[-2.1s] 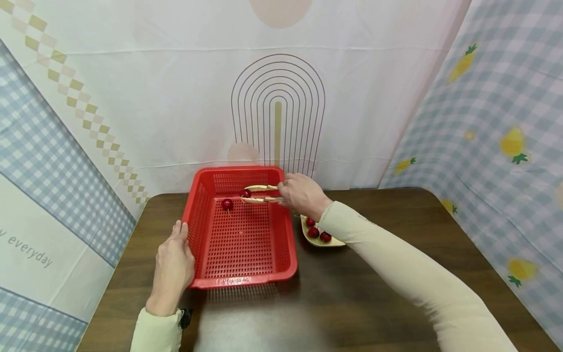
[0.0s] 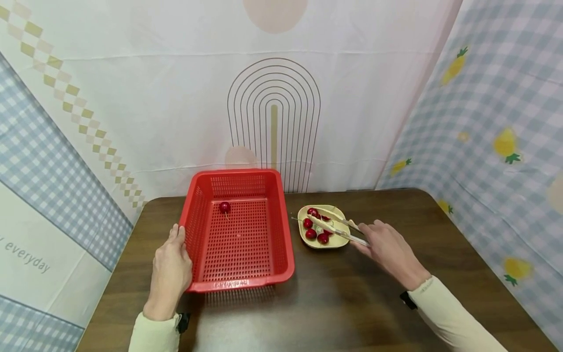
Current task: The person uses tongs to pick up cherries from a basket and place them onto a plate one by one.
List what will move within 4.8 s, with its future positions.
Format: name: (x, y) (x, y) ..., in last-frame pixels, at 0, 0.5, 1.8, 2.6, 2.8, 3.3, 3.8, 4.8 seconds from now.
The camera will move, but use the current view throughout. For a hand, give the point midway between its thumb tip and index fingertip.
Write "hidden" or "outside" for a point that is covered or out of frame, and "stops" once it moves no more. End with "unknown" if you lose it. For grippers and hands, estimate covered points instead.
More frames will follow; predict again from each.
cream-tipped metal tongs: (343, 228) (345, 229) (322, 206) (293, 195) (288, 194) (277, 193) (265, 194) (246, 203)
right hand: (358, 239) (362, 241) (337, 215) (305, 203) (298, 201) (288, 199) (276, 201) (260, 209)

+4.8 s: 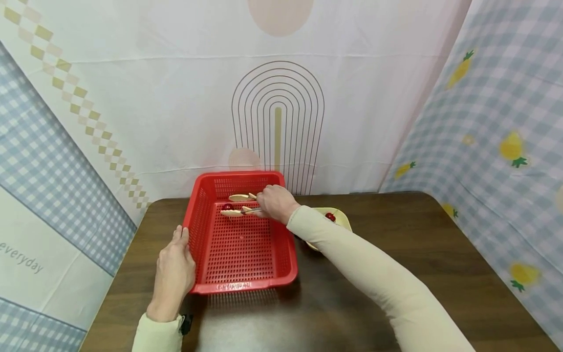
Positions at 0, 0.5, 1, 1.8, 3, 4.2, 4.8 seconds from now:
cream-tipped metal tongs: (249, 204) (248, 208) (252, 205) (265, 200) (317, 202) (349, 229) hidden
dark red cherry: (227, 208) (228, 208) (231, 205) (239, 199) (281, 193) (320, 229) (321, 229)
right hand: (263, 211) (262, 214) (265, 212) (279, 206) (330, 212) (365, 239) unknown

